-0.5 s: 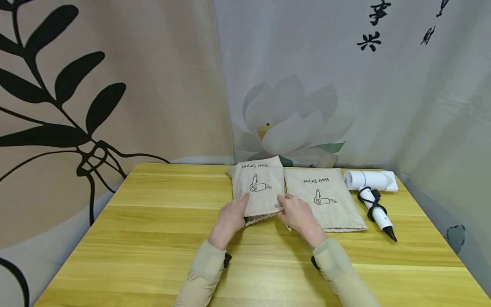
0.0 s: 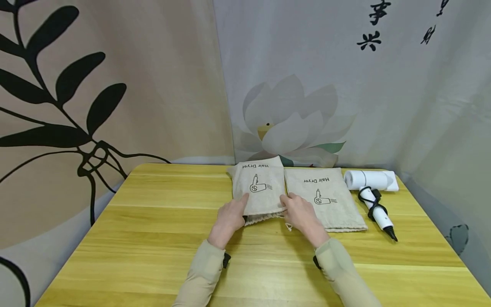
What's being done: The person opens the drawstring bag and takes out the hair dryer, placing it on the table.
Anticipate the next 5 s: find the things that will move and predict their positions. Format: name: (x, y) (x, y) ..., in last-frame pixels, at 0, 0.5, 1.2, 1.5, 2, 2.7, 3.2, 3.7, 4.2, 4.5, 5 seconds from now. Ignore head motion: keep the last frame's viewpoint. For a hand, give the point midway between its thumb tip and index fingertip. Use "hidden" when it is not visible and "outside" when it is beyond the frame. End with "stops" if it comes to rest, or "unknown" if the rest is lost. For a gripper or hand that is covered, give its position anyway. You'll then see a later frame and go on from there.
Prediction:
left hand: (239, 205) (238, 204) (235, 205) (236, 205) (234, 207) (227, 208) (235, 207) (238, 205) (232, 208) (236, 210) (230, 210)
right hand: (282, 209) (284, 207) (286, 208) (287, 208) (284, 209) (248, 205) (245, 194) (243, 193) (243, 200) (242, 206) (268, 191)

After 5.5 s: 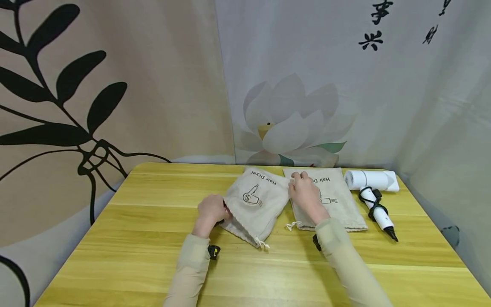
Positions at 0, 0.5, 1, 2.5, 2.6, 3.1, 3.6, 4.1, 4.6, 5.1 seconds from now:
beige drawstring bag: (255, 204) (255, 209) (257, 210) (260, 213) (259, 213) (259, 213) (259, 214) (258, 214) (258, 214) (261, 211)
right hand: (286, 180) (291, 189) (297, 190) (290, 188) (282, 184) (258, 174) (258, 175) (257, 179) (259, 178) (264, 174)

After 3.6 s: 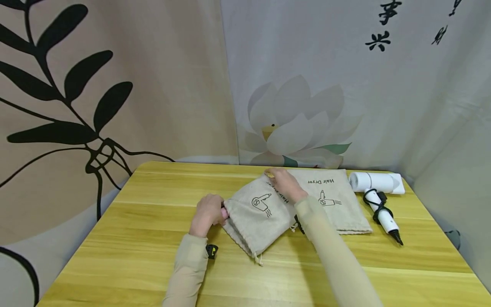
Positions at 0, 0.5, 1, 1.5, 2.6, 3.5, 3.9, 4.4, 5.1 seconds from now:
beige drawstring bag: (262, 214) (261, 215) (261, 214) (264, 212) (266, 206) (270, 205) (268, 207) stops
right hand: (261, 175) (260, 179) (263, 178) (267, 175) (281, 172) (286, 173) (276, 176) (269, 194) (270, 196)

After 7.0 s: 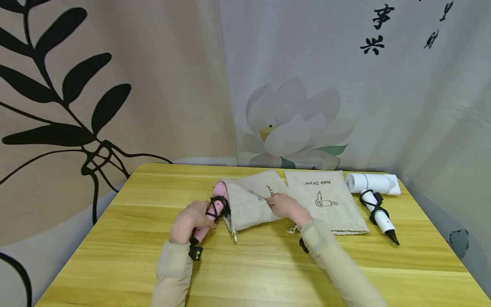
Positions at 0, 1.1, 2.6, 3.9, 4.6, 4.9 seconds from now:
beige drawstring bag: (255, 200) (256, 199) (255, 196) (258, 191) stops
pink hair dryer: (216, 206) (216, 207) (206, 208) (204, 206) stops
left hand: (210, 218) (207, 221) (194, 224) (191, 223) (187, 222) (186, 222)
right hand: (262, 202) (262, 203) (260, 200) (254, 205) (252, 200) (251, 205)

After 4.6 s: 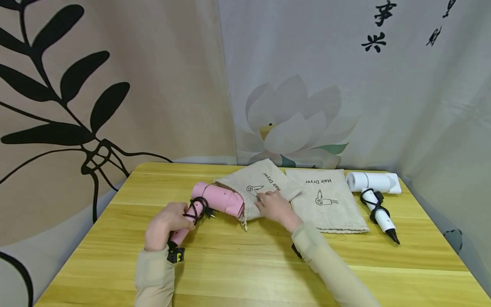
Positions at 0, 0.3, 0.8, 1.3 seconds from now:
beige drawstring bag: (259, 188) (259, 189) (259, 190) (253, 197)
pink hair dryer: (201, 204) (201, 204) (191, 198) (186, 194)
left hand: (187, 221) (186, 221) (179, 218) (177, 218)
right hand: (252, 199) (251, 204) (254, 205) (258, 210)

